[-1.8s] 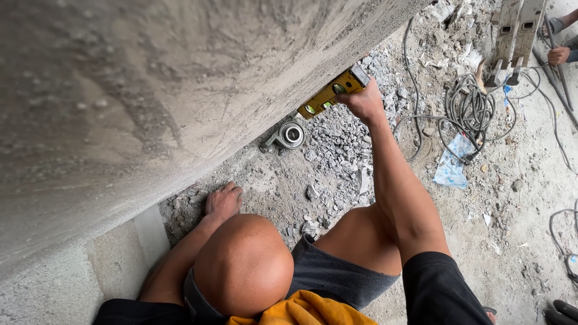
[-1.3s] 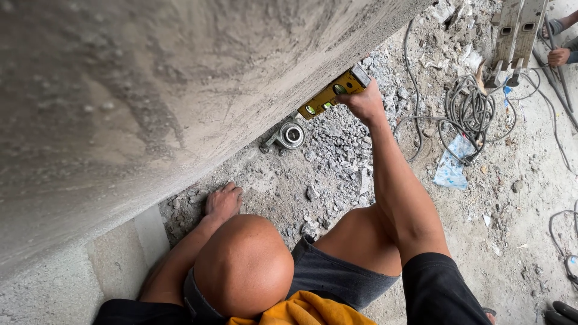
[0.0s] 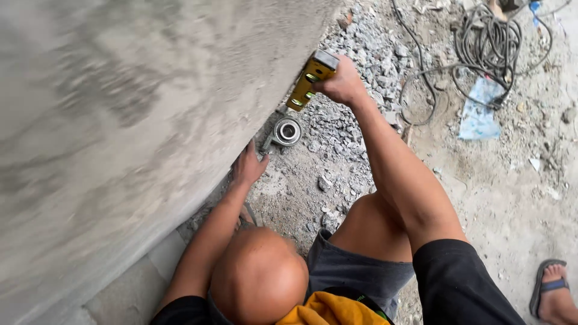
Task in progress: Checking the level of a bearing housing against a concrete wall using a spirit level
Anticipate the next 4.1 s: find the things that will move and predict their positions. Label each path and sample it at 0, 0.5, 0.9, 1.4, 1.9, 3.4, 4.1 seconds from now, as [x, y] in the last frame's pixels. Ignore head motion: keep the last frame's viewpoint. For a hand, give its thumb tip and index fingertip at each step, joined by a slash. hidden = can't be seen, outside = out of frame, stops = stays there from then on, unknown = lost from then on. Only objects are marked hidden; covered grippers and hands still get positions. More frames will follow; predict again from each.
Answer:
left hand: [271, 155]/[252, 136] [278, 143]/[266, 132] [275, 142]/[267, 133] [276, 144]/[267, 132] [276, 143]/[269, 127] [275, 145]/[269, 134] [275, 146]/[269, 132]

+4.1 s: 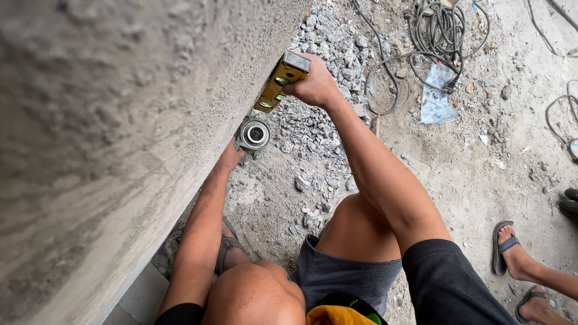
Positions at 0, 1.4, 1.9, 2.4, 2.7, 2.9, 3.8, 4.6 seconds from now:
right hand: [283, 95]/[282, 76] [282, 92]/[283, 75] [283, 93]/[283, 76] [279, 93]/[281, 78] [279, 92]/[293, 66] [280, 92]/[292, 65] [279, 93]/[289, 70] [278, 93]/[292, 66]

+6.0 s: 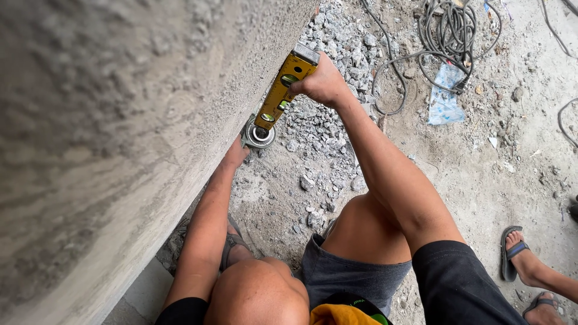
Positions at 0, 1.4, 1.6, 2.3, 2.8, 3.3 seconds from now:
yellow spirit level: [286, 87] hidden [291, 73] [282, 87] stops
metal bearing housing: [259, 135] hidden [264, 121] [257, 133] stops
right hand: [288, 92]/[298, 72] [307, 60]/[316, 41] [285, 78]/[288, 66] [287, 89]/[291, 81] [290, 91]/[290, 76] [291, 92]/[290, 80]

